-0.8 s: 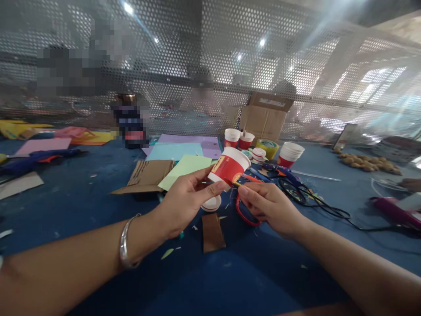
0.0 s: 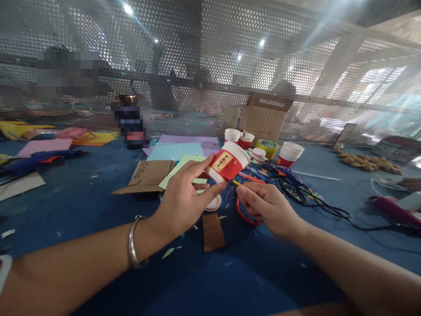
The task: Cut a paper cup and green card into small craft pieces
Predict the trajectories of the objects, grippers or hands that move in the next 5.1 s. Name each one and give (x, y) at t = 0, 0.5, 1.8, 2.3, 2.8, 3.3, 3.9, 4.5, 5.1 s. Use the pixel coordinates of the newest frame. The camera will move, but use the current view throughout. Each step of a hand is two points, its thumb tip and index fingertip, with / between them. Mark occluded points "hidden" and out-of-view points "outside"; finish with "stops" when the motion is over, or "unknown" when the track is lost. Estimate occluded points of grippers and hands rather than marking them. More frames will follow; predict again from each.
red and white paper cup (base part): (228, 163) (236, 163) (232, 165) (234, 165) (240, 165) (233, 165) (229, 163) (230, 166) (232, 168)
left hand: (226, 184)/(219, 155) (224, 170)/(226, 177) (230, 180)/(222, 168) (231, 185)/(220, 172) (224, 171)/(222, 168) (228, 179)/(223, 169) (228, 180)/(217, 163) (230, 185)/(228, 169) (233, 187)/(231, 165)

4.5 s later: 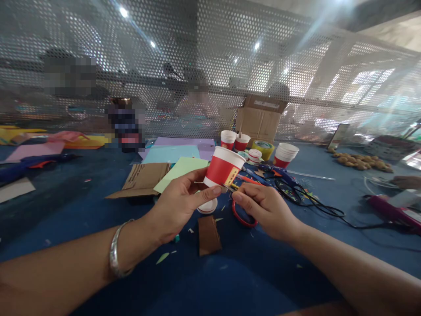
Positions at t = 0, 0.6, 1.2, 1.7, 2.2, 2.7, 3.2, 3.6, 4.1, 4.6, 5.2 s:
left hand: (224, 187)/(222, 172) (226, 189)/(224, 167) (228, 194)/(220, 171) (227, 192)/(215, 167) (218, 178)/(214, 176) (220, 180)/(215, 177) (222, 183)/(215, 180) (222, 184)/(213, 177) (223, 184)/(216, 181) (219, 179)/(213, 168) (222, 185)/(216, 176)

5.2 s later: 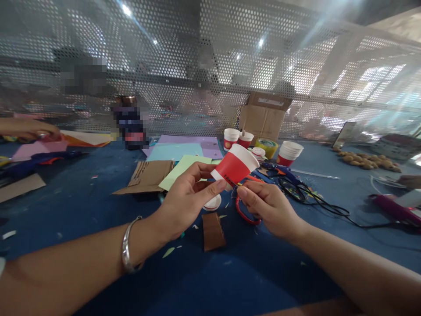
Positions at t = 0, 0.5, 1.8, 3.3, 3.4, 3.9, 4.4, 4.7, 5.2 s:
left hand: (228, 182)/(222, 173) (230, 181)/(218, 167) (230, 180)/(222, 176) (235, 185)/(222, 174) (233, 184)/(221, 174) (236, 189)/(222, 178) (241, 194)/(223, 179) (232, 187)/(217, 170) (235, 195)/(218, 175)

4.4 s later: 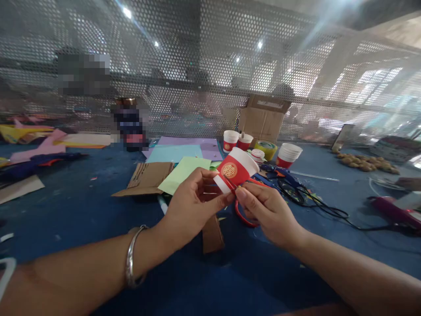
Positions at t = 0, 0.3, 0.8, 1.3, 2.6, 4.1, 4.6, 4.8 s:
red and white paper cup (base part): (235, 171) (230, 167) (235, 171) (231, 170) (211, 176) (211, 177) stops
red and white paper cup upper ring: hidden hidden hidden hidden (241, 191) (289, 141) (283, 144) (283, 146)
small metal thread snips: (236, 188) (237, 185) (238, 189) (238, 188) hidden (303, 131) (299, 136) (296, 139)
left hand: (239, 196)/(222, 181) (231, 189)/(216, 172) (234, 198)/(217, 178) (235, 196)/(216, 178) (219, 181)/(209, 164) (217, 181)/(209, 167) (219, 183)/(211, 168) (219, 184)/(211, 169)
right hand: (237, 189)/(247, 209) (240, 187)/(252, 205) (236, 188)/(248, 209) (238, 188)/(250, 208) (253, 170)/(258, 188) (299, 135)/(303, 140) (291, 141)/(298, 143) (290, 144)/(298, 146)

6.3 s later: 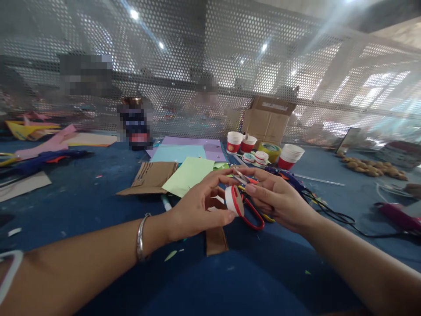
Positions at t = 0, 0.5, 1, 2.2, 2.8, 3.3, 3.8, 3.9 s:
red and white paper cup (base part): (234, 201) (238, 210) (232, 197) (237, 199) (238, 208) stops
small metal thread snips: (245, 178) (246, 184) (248, 171) (249, 181) (240, 183) (240, 186) stops
left hand: (238, 215)/(242, 190) (235, 227)/(250, 203) (235, 209)/(242, 185) (238, 208)/(243, 186) (240, 217)/(245, 195) (237, 219)/(247, 199) (235, 219)/(246, 201) (234, 219)/(245, 202)
right hand: (245, 186)/(234, 172) (252, 193)/(239, 181) (255, 180)/(250, 176) (253, 176)/(254, 186) (248, 186)/(246, 189) (249, 187)/(248, 194) (247, 189)/(250, 197) (247, 190)/(250, 199)

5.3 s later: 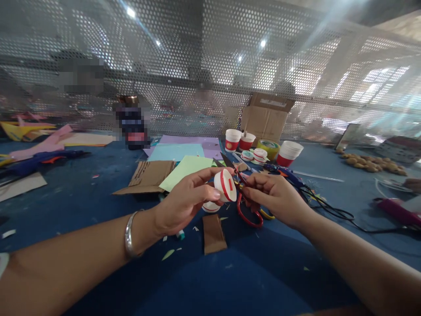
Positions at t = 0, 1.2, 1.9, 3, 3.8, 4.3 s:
red and white paper cup (base part): (225, 185) (230, 189) (233, 194) (224, 179) stops
small metal thread snips: (238, 175) (233, 169) (234, 170) (236, 182) (233, 185) (234, 185)
left hand: (223, 195)/(233, 174) (230, 201)/(236, 174) (235, 208)/(241, 179) (230, 185)/(231, 170) (229, 188)/(226, 174) (231, 189)/(228, 175)
right hand: (241, 190)/(247, 198) (243, 186)/(239, 187) (241, 193)/(235, 171) (238, 190)/(254, 203) (237, 194)/(245, 205) (239, 192)/(255, 208)

